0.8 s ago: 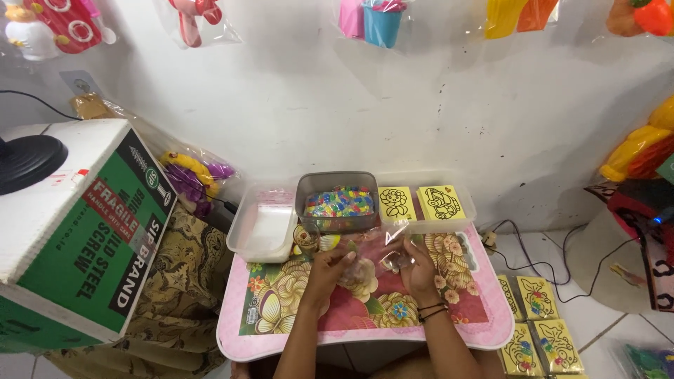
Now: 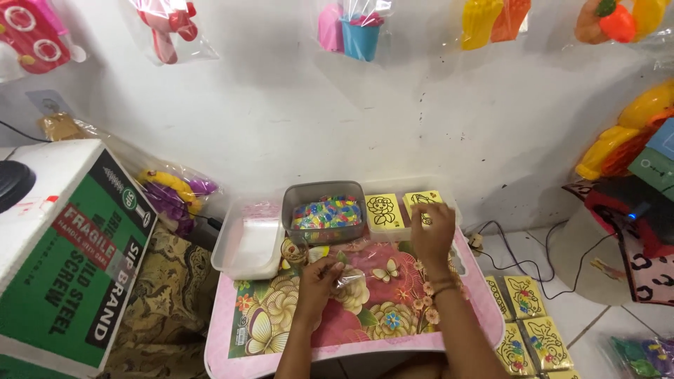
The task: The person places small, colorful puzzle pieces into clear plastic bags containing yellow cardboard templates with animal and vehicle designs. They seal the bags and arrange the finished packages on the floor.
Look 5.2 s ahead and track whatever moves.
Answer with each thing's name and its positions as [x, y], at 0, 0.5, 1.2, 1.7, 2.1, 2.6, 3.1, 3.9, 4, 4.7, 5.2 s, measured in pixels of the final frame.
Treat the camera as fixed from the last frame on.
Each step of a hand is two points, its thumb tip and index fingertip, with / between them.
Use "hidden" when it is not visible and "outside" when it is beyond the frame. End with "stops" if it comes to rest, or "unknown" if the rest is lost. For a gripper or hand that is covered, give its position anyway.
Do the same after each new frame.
yellow card with car drawing: [423, 205] [421, 206] [434, 210] [416, 239] [413, 244] [408, 250] [404, 253] [388, 257] [388, 258] [378, 264] [370, 269]
left hand: [340, 267]/[346, 264] [343, 266]/[347, 266] [337, 267]/[342, 269] [334, 264]/[340, 268] [338, 263]/[343, 267] [338, 266]/[344, 270] [340, 267]/[346, 272] [344, 269]/[352, 274] [342, 268]/[349, 272] [342, 269]/[350, 274] [343, 271]/[351, 278]
right hand: [414, 211]/[412, 211] [419, 219]/[426, 209] [453, 214]/[449, 204] [427, 250]/[444, 238] [429, 252]/[441, 241] [429, 254]/[441, 243] [428, 257]/[436, 244] [414, 255]/[414, 246] [414, 255]/[413, 245] [398, 255]/[398, 250] [393, 263]/[396, 257]

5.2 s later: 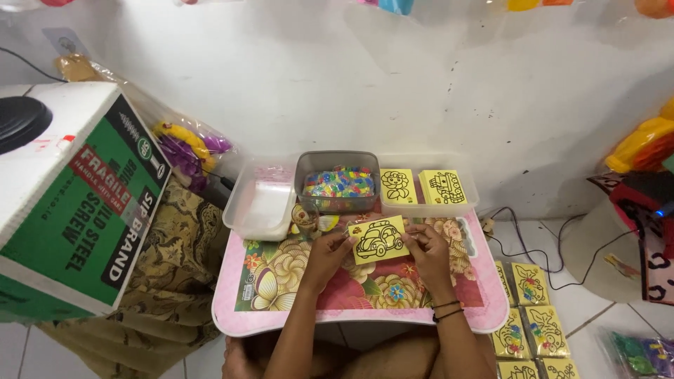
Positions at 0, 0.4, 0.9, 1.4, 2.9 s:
clear plastic bag: [380, 239] [377, 242] [371, 250] [374, 244] [341, 262]
yellow card with car drawing: [379, 239] [373, 242] [359, 250] [359, 246] [332, 264]
left hand: [352, 238]/[359, 246] [356, 236]/[350, 255] [357, 240]/[356, 247] [347, 241]/[354, 241] [321, 253]/[321, 269]
right hand: [402, 236]/[405, 231] [402, 239]/[401, 236] [399, 245]/[389, 244] [418, 227]/[408, 237] [303, 229]/[300, 224]

